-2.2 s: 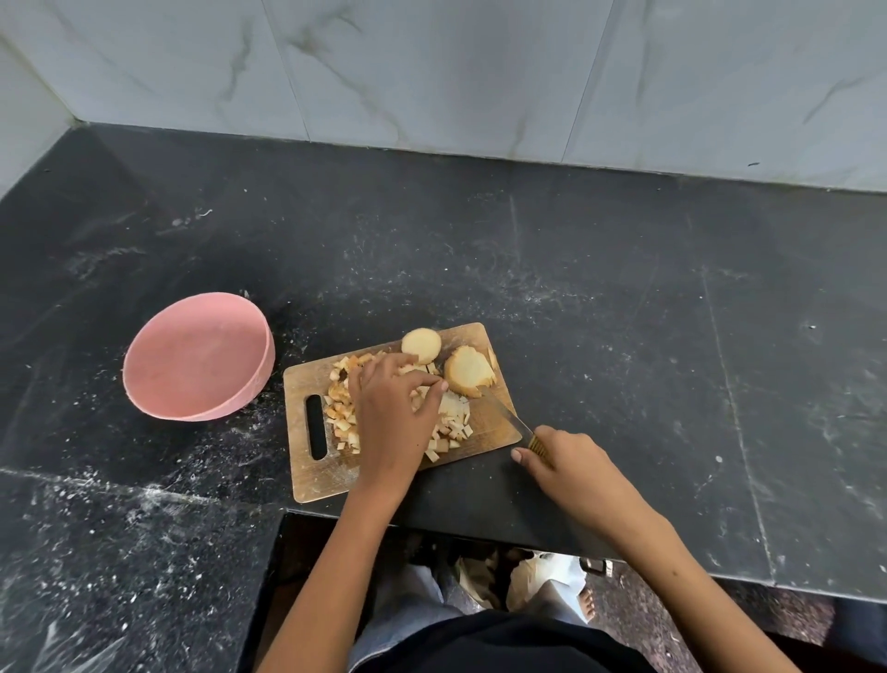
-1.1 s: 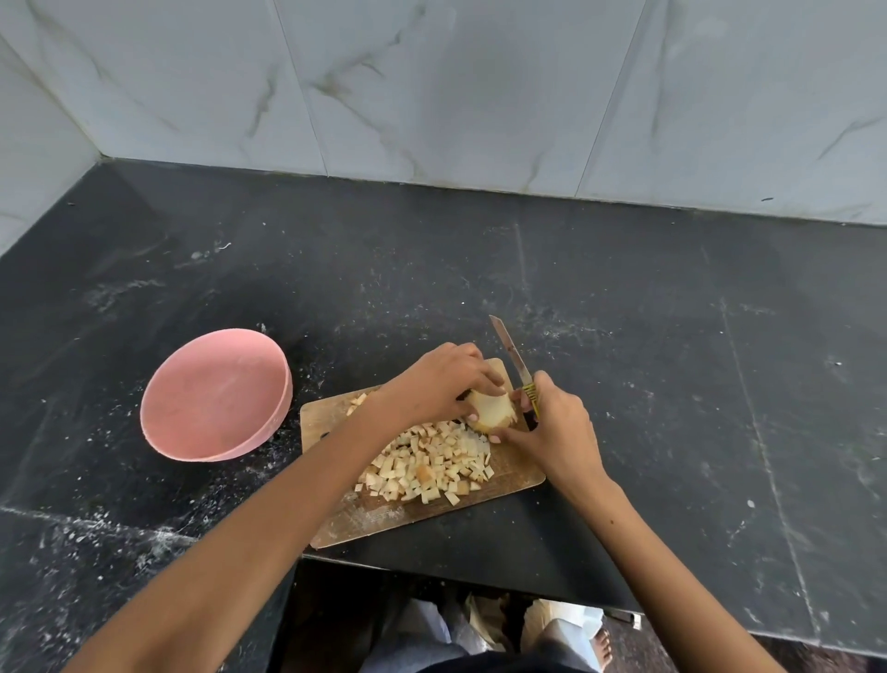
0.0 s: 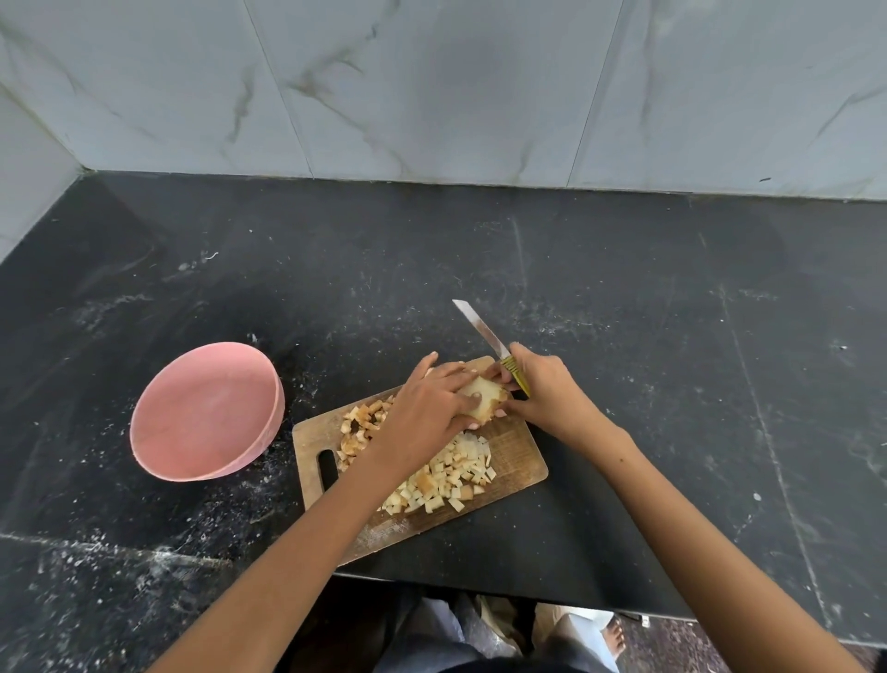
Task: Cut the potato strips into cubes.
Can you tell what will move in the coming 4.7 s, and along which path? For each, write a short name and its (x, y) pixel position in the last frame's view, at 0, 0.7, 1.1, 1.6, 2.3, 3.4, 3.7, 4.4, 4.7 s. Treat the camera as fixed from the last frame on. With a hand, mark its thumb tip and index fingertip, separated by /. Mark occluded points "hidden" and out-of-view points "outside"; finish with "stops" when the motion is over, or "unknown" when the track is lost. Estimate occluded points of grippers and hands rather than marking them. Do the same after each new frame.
knife with yellow handle: (503, 354) (524, 359) (522, 361) (525, 359) (527, 365) (503, 403) (502, 402) (528, 453) (515, 417)
left hand: (471, 430)/(475, 407) (477, 409)/(491, 390) (479, 406)/(491, 387) (460, 410)/(457, 389) (482, 415)/(486, 381) (485, 397)/(481, 372) (488, 393)/(478, 372) (488, 393)/(476, 361) (479, 406)/(477, 393)
right hand: (495, 411)/(508, 380) (511, 405)/(522, 390) (509, 409)/(517, 396) (510, 411)/(518, 395) (510, 413)/(522, 402) (510, 410)/(514, 417) (507, 419)/(517, 424) (536, 481)/(533, 479) (513, 421)/(523, 447)

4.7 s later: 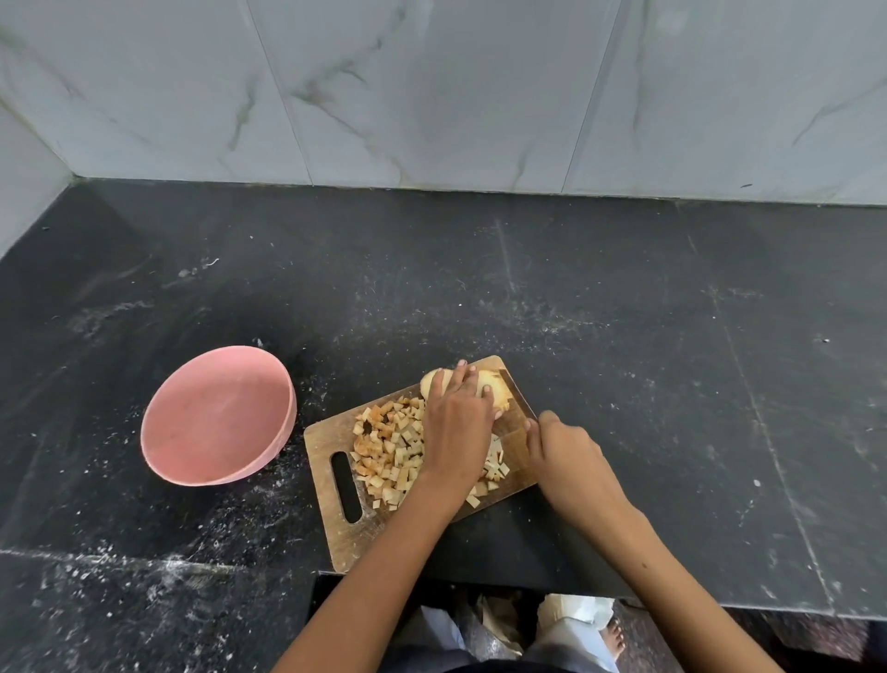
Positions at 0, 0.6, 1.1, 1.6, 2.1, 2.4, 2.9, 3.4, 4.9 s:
knife with yellow handle: (528, 412) (510, 401) (539, 454) (505, 404) (502, 402) (525, 446) (520, 412) (495, 400) (494, 408)
left hand: (489, 404)/(486, 391) (489, 391)/(482, 383) (491, 400)/(486, 390) (486, 411)/(484, 406) (485, 399)/(482, 404) (483, 407)/(482, 407) (480, 413)/(481, 412) stops
right hand: (527, 416)/(536, 441) (521, 423)/(522, 417) (544, 466)/(546, 478) (506, 408)/(510, 421) (508, 417)/(511, 413) (542, 473)/(536, 465) (523, 419)/(528, 442) (504, 412)/(507, 417) (504, 418)/(503, 426)

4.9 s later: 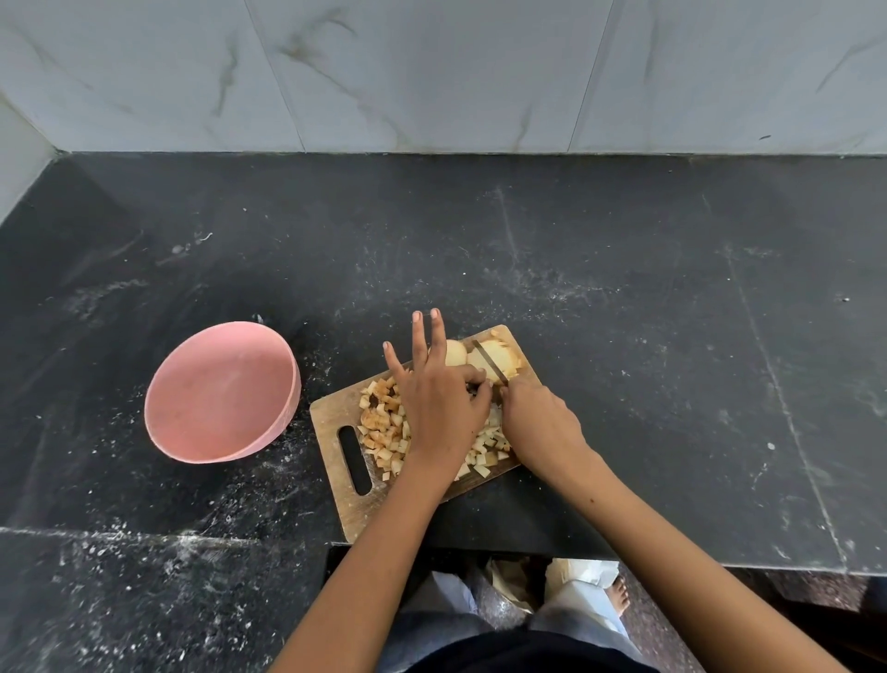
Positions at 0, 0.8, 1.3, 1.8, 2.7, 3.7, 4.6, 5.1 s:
knife with yellow handle: (502, 379) (539, 416) (498, 378) (516, 409) (535, 434) (492, 382) (528, 427) (541, 377)
left hand: (484, 380)/(484, 385) (482, 381)/(482, 384) (479, 381)/(480, 384) (478, 383)/(482, 392) (481, 384)/(478, 387) (476, 376)/(470, 370) (474, 379)/(476, 380) (438, 363)/(460, 352)
right hand: (512, 388)/(511, 397) (534, 419)/(544, 446) (498, 381)/(504, 397) (537, 428)/(526, 427) (533, 434)/(541, 459) (496, 386)/(501, 398) (539, 439)/(541, 446) (544, 382)/(548, 387)

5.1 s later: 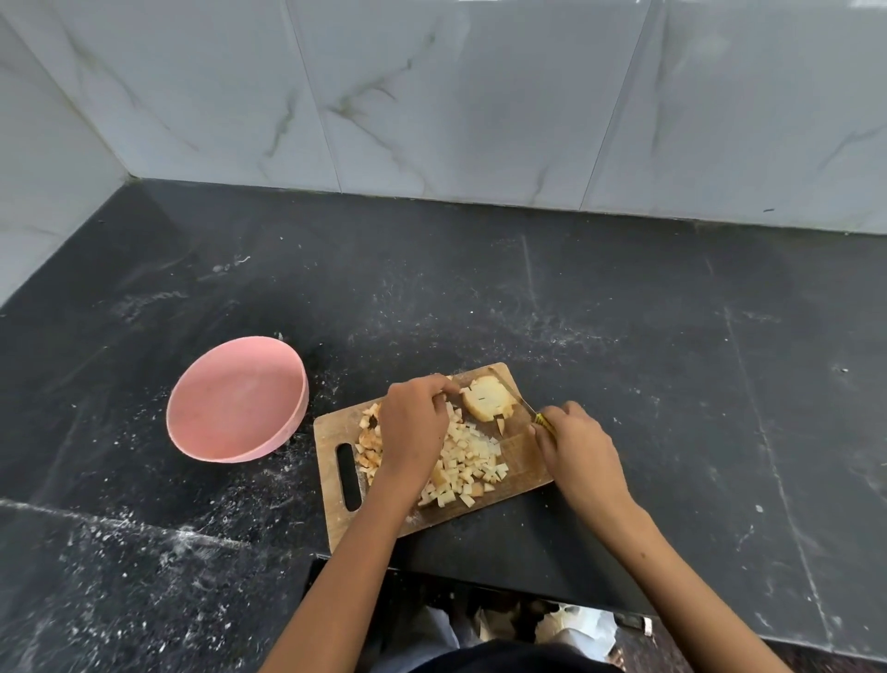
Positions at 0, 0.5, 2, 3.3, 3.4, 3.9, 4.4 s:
knife with yellow handle: (532, 413) (538, 399) (529, 429) (530, 474) (515, 477) (510, 468) (499, 458)
round potato end piece: hidden (407, 396) (398, 416) (383, 428) (383, 428) (379, 429) (391, 419)
left hand: (437, 391)/(458, 383) (410, 395)/(409, 373) (396, 422)/(387, 401) (379, 433)/(368, 412) (379, 433)/(368, 412) (378, 434)/(367, 416) (388, 425)/(377, 405)
right hand: (534, 419)/(539, 424) (544, 402)/(542, 396) (536, 443)/(534, 441) (536, 490)/(544, 501) (517, 492)/(524, 499) (519, 482)/(529, 493) (507, 479)/(504, 467)

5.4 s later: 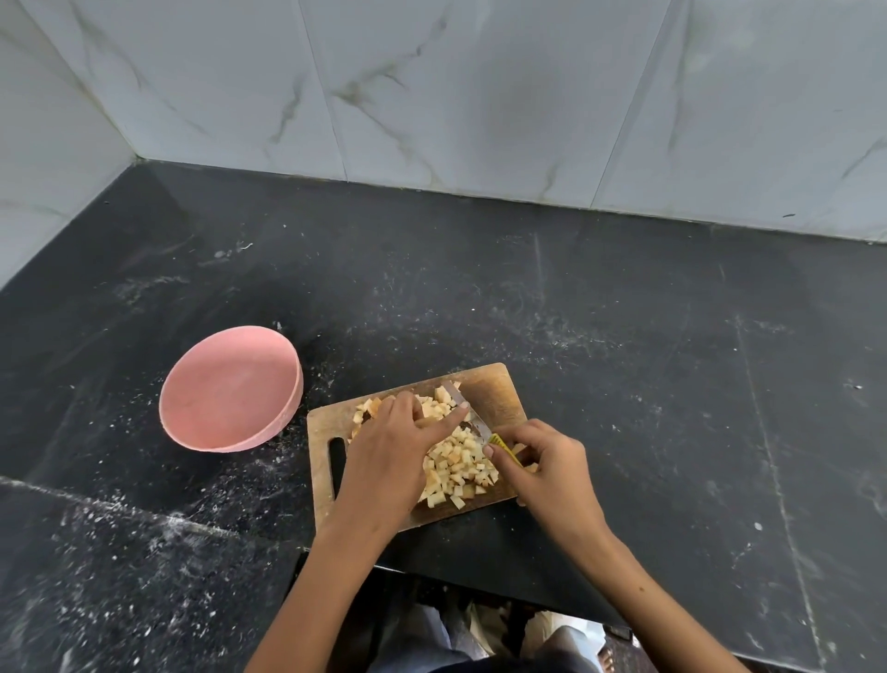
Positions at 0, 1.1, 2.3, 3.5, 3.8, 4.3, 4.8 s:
knife with yellow handle: (486, 433) (548, 406) (554, 426) (564, 472) (530, 448) (504, 458) (530, 439)
left hand: (407, 464)/(468, 408) (497, 406)/(491, 382) (515, 424)/(514, 413) (486, 430)/(483, 432) (426, 440)/(428, 435) (406, 445)/(411, 442) (409, 433)/(419, 414)
right hand: (486, 447)/(483, 435) (547, 416)/(542, 417) (552, 435)/(547, 455) (553, 482)/(567, 503) (520, 451)/(516, 445) (498, 469)/(489, 454) (519, 445)/(509, 445)

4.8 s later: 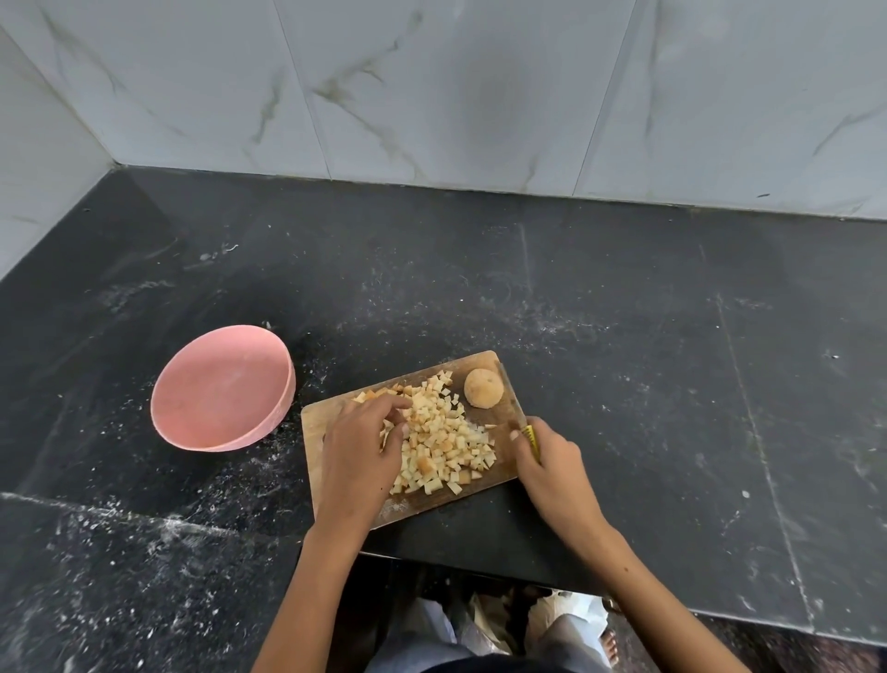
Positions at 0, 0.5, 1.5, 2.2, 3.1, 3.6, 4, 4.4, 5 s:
knife with yellow handle: (524, 422) (542, 399) (528, 427) (508, 402) (501, 403) (527, 441) (494, 399) (521, 440) (492, 398)
left hand: (405, 422)/(414, 403) (486, 389)/(488, 359) (496, 395)/(484, 389) (484, 403)/(482, 397) (484, 407)/(485, 399) (482, 407)/(484, 400) (479, 405)/(483, 400) (478, 409)/(480, 404) (471, 404)/(469, 402)
right hand: (513, 428)/(504, 429) (540, 401)/(534, 426) (542, 452)/(538, 457) (525, 423)/(519, 424) (516, 422)/(513, 415) (534, 449)/(538, 471) (504, 407)/(503, 407) (540, 466)/(532, 455) (503, 406)/(500, 413)

